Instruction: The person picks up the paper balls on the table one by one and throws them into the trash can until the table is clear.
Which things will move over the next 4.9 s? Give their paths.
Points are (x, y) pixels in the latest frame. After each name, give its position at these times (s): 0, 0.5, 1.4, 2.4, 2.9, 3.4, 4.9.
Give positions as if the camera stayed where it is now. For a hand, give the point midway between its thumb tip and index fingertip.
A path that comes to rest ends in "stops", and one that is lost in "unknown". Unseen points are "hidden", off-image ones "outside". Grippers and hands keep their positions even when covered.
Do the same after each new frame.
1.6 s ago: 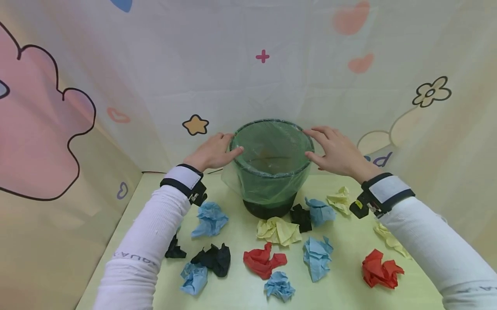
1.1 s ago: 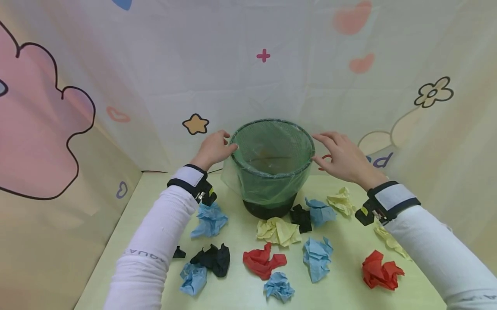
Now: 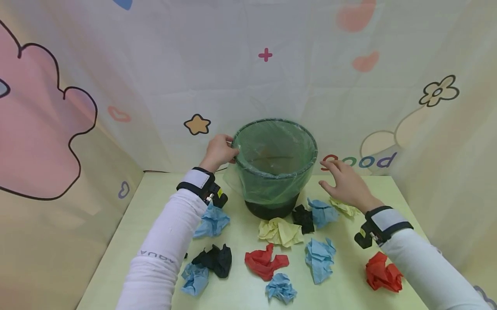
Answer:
crumpled blue paper ball: (322, 213) (322, 213) (317, 211) (319, 220) (319, 213) (324, 203) (331, 159)
right hand: (320, 172) (315, 187) (312, 207) (317, 217) (317, 208) (321, 198) (329, 158)

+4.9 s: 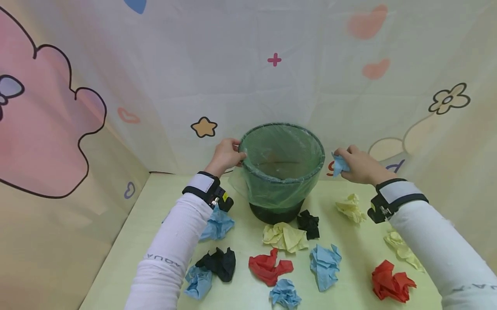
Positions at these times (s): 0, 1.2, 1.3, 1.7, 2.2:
crumpled blue paper ball: (339, 164) (323, 139) (320, 138) (303, 138) (290, 141)
right hand: (337, 163) (320, 139) (316, 138) (301, 138) (289, 141)

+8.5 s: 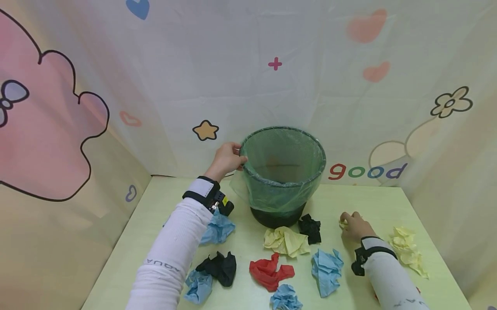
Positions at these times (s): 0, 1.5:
crumpled yellow paper ball: (344, 224) (350, 183)
right hand: (340, 222) (346, 185)

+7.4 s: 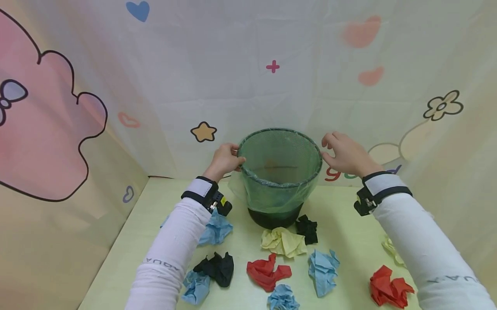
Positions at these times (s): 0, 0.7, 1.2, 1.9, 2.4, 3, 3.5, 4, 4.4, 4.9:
crumpled black paper ball: (306, 229) (306, 229) (306, 229) (306, 229) (306, 229) (309, 232) (312, 234) (316, 231) (318, 227) (323, 213)
right hand: (322, 151) (325, 173) (316, 190) (307, 208) (303, 218) (306, 225) (311, 228) (316, 225) (318, 221) (322, 208)

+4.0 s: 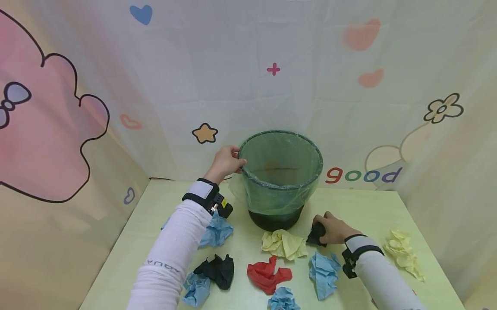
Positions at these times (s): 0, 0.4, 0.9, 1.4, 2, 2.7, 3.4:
crumpled black paper ball: (317, 233) (318, 229) (323, 215) (331, 198) (337, 179) (341, 157) (328, 145)
right hand: (316, 227) (318, 223) (323, 210) (330, 194) (335, 176) (339, 155) (326, 143)

